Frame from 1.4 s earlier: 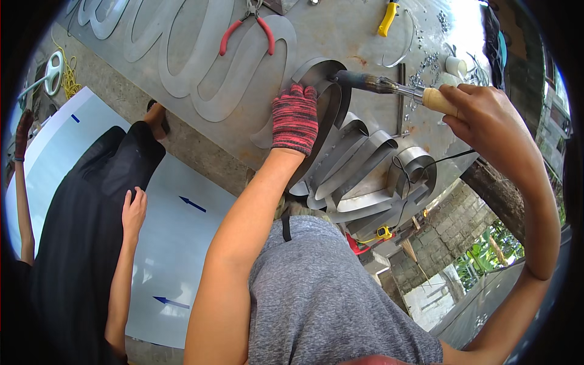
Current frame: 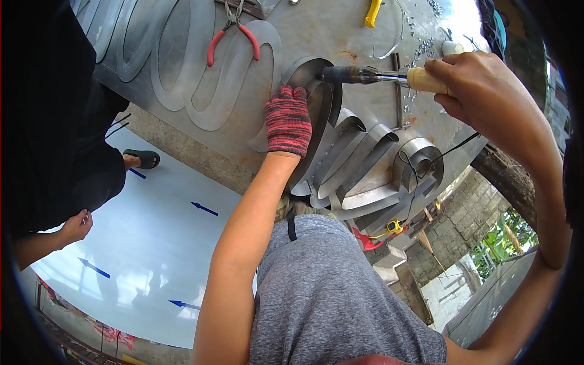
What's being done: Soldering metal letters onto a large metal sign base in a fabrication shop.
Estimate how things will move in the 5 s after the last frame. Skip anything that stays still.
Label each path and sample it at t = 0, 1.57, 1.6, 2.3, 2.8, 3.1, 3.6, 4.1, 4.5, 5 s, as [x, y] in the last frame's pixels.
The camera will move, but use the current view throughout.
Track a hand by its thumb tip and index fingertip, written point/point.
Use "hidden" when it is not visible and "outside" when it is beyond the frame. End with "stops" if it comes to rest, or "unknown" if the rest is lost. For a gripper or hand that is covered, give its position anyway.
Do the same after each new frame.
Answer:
soldering iron with wooden handle: [388, 78] [391, 87] [390, 86] [392, 78] [394, 74] [398, 72] [367, 60] [374, 61] [461, 77] [494, 123]
left hand: [298, 105]/[298, 93] [299, 104]/[298, 94] [299, 104]/[299, 93] [300, 106]/[300, 94] [304, 104]/[304, 92] [309, 104]/[309, 91] [287, 107]/[285, 94] [292, 107]/[290, 94] [297, 103]/[296, 92] [286, 103]/[284, 93]
right hand: [452, 98]/[434, 71] [443, 114]/[439, 89] [443, 113]/[439, 87] [450, 102]/[441, 74] [454, 100]/[442, 71] [461, 85]/[445, 56] [429, 62]/[408, 36] [437, 65]/[414, 34] [527, 128]/[527, 95] [487, 163]/[485, 156]

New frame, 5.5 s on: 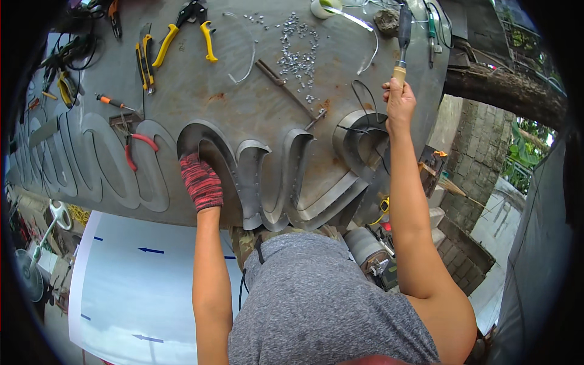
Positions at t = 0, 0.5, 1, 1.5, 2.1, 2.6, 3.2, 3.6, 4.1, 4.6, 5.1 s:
soldering iron with wooden handle: [402, 53] [402, 51] [397, 51] [390, 55] stops
long flexible metal strip: hidden hidden hidden hidden hidden hidden [219, 202] [230, 231] [235, 235] [237, 240] [237, 241]
left hand: [204, 160]/[196, 150] [204, 158]/[199, 149] [206, 154]/[201, 145] [205, 156]/[198, 148] [206, 150]/[198, 141] [209, 164]/[199, 152] [207, 181]/[201, 170] [219, 204]/[214, 193] [234, 246]/[227, 236] [254, 268]/[244, 260] [262, 271]/[249, 264]
right hand: [393, 78]/[390, 78] [394, 67]/[389, 70] [387, 65]/[384, 69] [397, 74]/[397, 69] [364, 114]/[364, 104] [359, 145]/[358, 131] [322, 182]/[320, 166] [284, 221]/[280, 210] [260, 281]/[255, 274] [260, 296]/[254, 291] [273, 272]/[268, 265]

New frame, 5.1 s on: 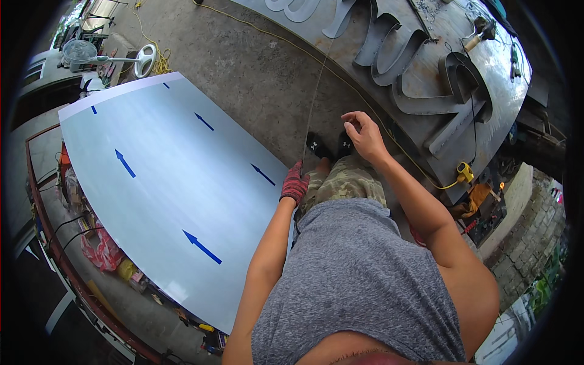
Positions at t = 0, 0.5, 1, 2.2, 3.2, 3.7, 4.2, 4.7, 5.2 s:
long flexible metal strip: [309, 123] [318, 120] [319, 121] [307, 116] [340, 12] [342, 14] hidden hidden hidden
left hand: [307, 176]/[300, 161] [315, 172]/[313, 156] [308, 171]/[314, 158] [306, 164]/[299, 156] [349, 22]/[342, 16] [348, 24]/[346, 20] [350, 23]/[344, 16] [354, 11]/[351, 9] [353, 11]/[349, 9]
right hand: [347, 125]/[346, 119] [349, 147]/[350, 141] [314, 174]/[327, 166] [335, 181]/[328, 170] [428, 54]/[423, 43] [391, 5]/outside [370, 6]/outside [370, 2]/outside [369, 6]/[363, 2]

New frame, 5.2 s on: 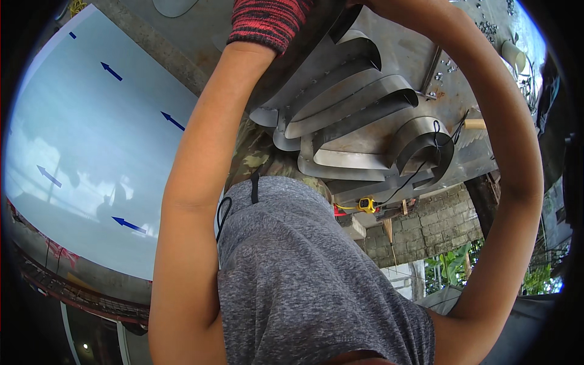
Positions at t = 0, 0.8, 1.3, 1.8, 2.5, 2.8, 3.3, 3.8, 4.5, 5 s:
small solder pellet: hidden hidden hidden hidden hidden hidden hidden hidden [459, 50] outside
left hand: outside outside outside outside outside outside outside outside outside [293, 0]/outside
right hand: outside outside outside [409, 2]/outside [477, 39]/[480, 18] [486, 66]/[491, 52] [494, 94]/[496, 89] [462, 58]/[461, 50] [459, 52]/[462, 48] outside

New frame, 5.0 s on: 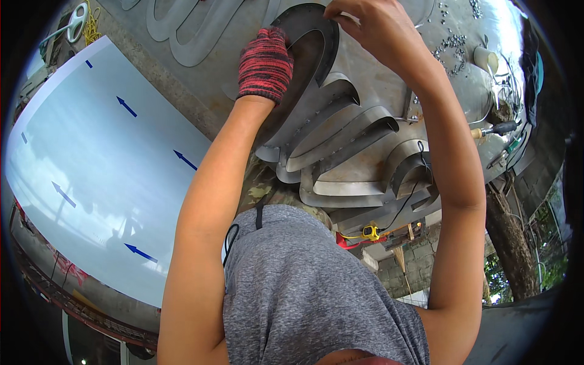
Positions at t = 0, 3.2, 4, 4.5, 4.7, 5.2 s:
thin metal flux applicator stick: [494, 84] outside outside outside stops
right hand: [340, 18]/[340, 12] outside outside outside stops

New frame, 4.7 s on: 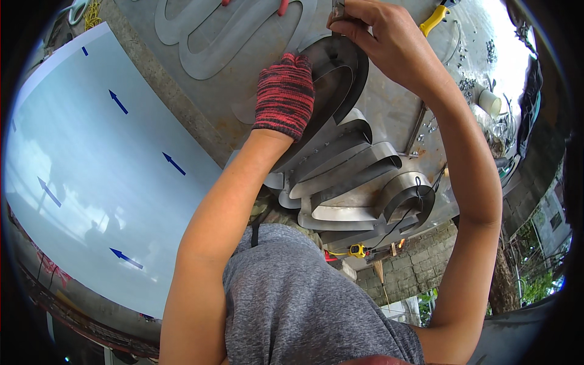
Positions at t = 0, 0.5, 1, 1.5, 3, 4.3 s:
soldering iron with wooden handle: [491, 180] [491, 180] [491, 180] [491, 180] [547, 192] [423, 36]
long flexible metal strip: [305, 50] [307, 50] [299, 42] [290, 38] [301, 42] [312, 46]
thin metal flux applicator stick: [339, 13] [342, 15] [523, 146] [511, 133] [498, 128] hidden
left hand: [305, 82]/[303, 69] [305, 81]/[303, 67] [305, 72]/[302, 58] [296, 68]/[291, 55] [304, 70]/[301, 58] [312, 75]/[306, 60]
right hand: [342, 25]/[359, 24] [347, 26]/[362, 25] [531, 152]/[531, 147] [514, 139]/[510, 139] [522, 192]/[524, 183] [500, 38]/[487, 15]

